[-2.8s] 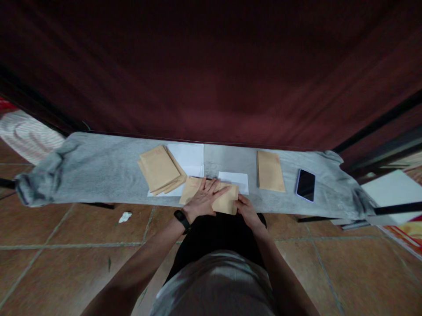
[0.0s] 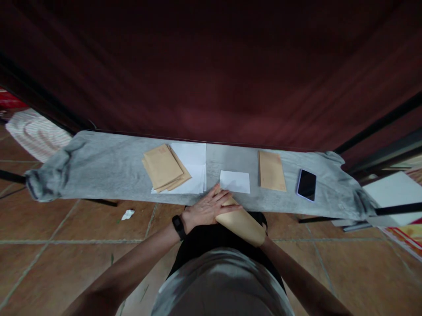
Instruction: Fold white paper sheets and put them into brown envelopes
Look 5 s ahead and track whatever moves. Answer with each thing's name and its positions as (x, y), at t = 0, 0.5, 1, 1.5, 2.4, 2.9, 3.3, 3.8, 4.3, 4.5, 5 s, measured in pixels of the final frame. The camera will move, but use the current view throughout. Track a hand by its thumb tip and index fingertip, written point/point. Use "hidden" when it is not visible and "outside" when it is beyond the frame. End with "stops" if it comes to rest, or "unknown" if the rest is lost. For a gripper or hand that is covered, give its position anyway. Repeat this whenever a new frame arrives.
brown envelope: (236, 218) (227, 208) (215, 196) (206, 188) (203, 183) (202, 186) (203, 186) (203, 187) (201, 191) stops
folded white paper: (235, 182) (235, 182) (235, 182) (233, 179) (241, 185) (242, 185) (242, 184) (242, 184) (241, 185) (242, 183) (239, 191)
left hand: (221, 218)/(241, 207) (215, 215)/(232, 198) (211, 206)/(221, 184) (202, 197)/(209, 175) (201, 193)/(204, 171) (199, 196)/(203, 174) (199, 196)/(202, 174) (200, 197)/(203, 175) (199, 201)/(202, 179) stops

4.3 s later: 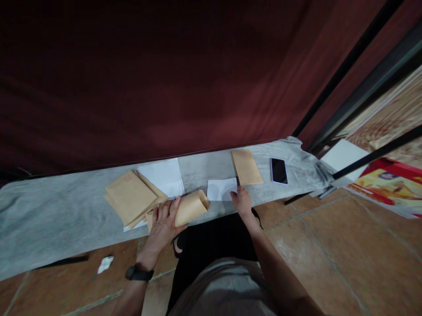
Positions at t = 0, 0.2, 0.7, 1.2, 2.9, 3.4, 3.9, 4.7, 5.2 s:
brown envelope: (182, 210) (182, 208) (183, 209) (190, 206) (202, 188) (207, 181) stops
folded white paper: (222, 190) (223, 188) (220, 197) (217, 199) (229, 191) hidden hidden hidden hidden
left hand: (182, 222)/(179, 198) (183, 221)/(179, 197) (184, 221)/(180, 196) (191, 219)/(188, 193) (197, 208)/(188, 190) (216, 203)/(212, 201) (204, 196)/(197, 190) (201, 203)/(204, 194) (196, 204)/(203, 197)
right hand: (233, 193)/(235, 191) (235, 191)/(234, 192) (235, 198)/(233, 200) (226, 201)/(225, 206) (225, 198)/(225, 199) (222, 197)/(223, 196) unknown

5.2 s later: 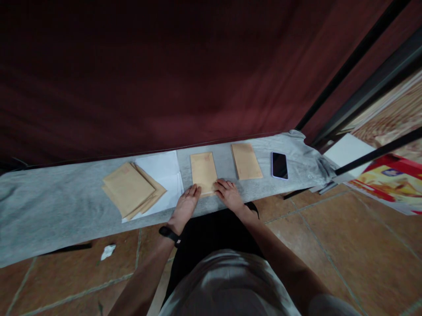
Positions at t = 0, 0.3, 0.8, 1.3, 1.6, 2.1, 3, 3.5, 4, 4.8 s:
left hand: (194, 197)/(200, 190) (203, 187)/(205, 179) (210, 162)/(210, 154) (213, 176)/(214, 167) (212, 195)/(214, 183) (214, 203)/(214, 187) (215, 205)/(215, 187) (214, 204)/(215, 187) (214, 204)/(214, 187) (209, 187)/(212, 181)
right hand: (216, 192)/(214, 186) (216, 191)/(214, 185) (216, 192)/(213, 185) (217, 192)/(213, 185) (217, 191)/(213, 186) (216, 191)/(213, 187) (217, 192)/(214, 186) (218, 192)/(214, 186) (209, 171)/(206, 164) (214, 191)/(209, 181)

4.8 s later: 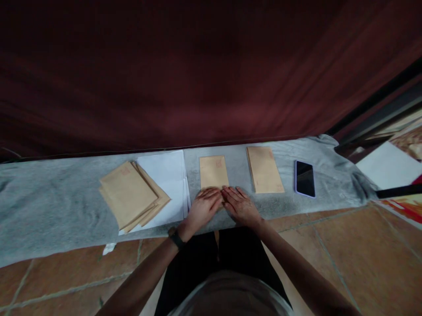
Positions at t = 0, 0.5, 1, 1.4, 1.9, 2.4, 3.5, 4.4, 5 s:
left hand: (221, 201)/(224, 193) (216, 176)/(214, 164) (221, 204)/(223, 189) (225, 225)/(225, 204) (221, 230)/(221, 209) (219, 225)/(220, 208) (220, 223)/(221, 207) (219, 209)/(221, 196) (210, 212)/(215, 202)
right hand: (226, 205)/(220, 192) (232, 201)/(224, 197) (230, 201)/(224, 197) (230, 203)/(224, 197) (229, 221)/(223, 207) (222, 211)/(217, 199) (219, 172)/(220, 161) (224, 219)/(220, 203) (226, 210)/(221, 204)

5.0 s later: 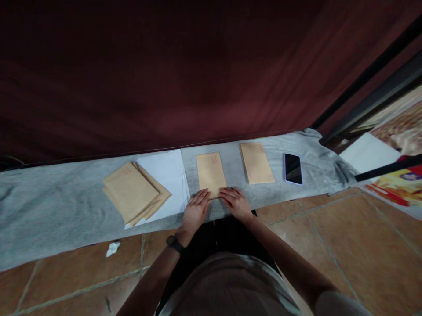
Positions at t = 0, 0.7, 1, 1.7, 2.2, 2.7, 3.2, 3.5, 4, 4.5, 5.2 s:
brown envelope: (211, 175) (212, 176) (211, 175) (211, 173) (222, 168) (215, 177) stops
left hand: (208, 203)/(211, 194) (207, 200)/(211, 193) (205, 201)/(210, 193) (208, 194)/(199, 182) (217, 190)/(211, 184) (211, 197)/(203, 186) (218, 187)/(218, 177) (225, 170)/(225, 160) (226, 177)/(228, 167) (227, 198)/(231, 186) (227, 219)/(228, 201)
right hand: (222, 200)/(217, 196) (211, 213)/(208, 200) (222, 209)/(218, 197) (214, 202)/(215, 195) (225, 187)/(226, 194) (223, 201)/(218, 201) (221, 209)/(219, 195) (221, 209)/(219, 194) (225, 206)/(223, 192) (227, 203)/(226, 193) (225, 211)/(224, 195)

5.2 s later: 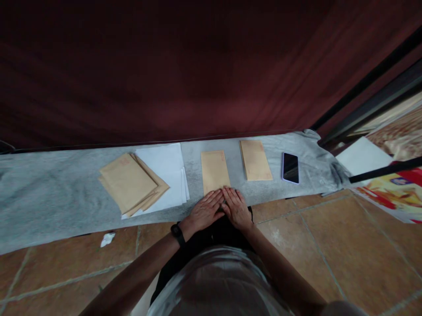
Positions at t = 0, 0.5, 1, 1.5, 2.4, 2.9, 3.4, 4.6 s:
left hand: (224, 214)/(226, 196) (217, 216)/(219, 198) (217, 216)/(218, 198) (216, 214)/(218, 198) (216, 213)/(218, 197) (222, 204)/(221, 189) (224, 196)/(224, 181) (222, 193)/(225, 180)
right hand: (223, 206)/(222, 190) (226, 204)/(224, 191) (222, 193)/(221, 181) (220, 174)/(220, 164) (221, 191)/(222, 178) (221, 209)/(220, 194) (226, 210)/(225, 194) (226, 211)/(225, 194)

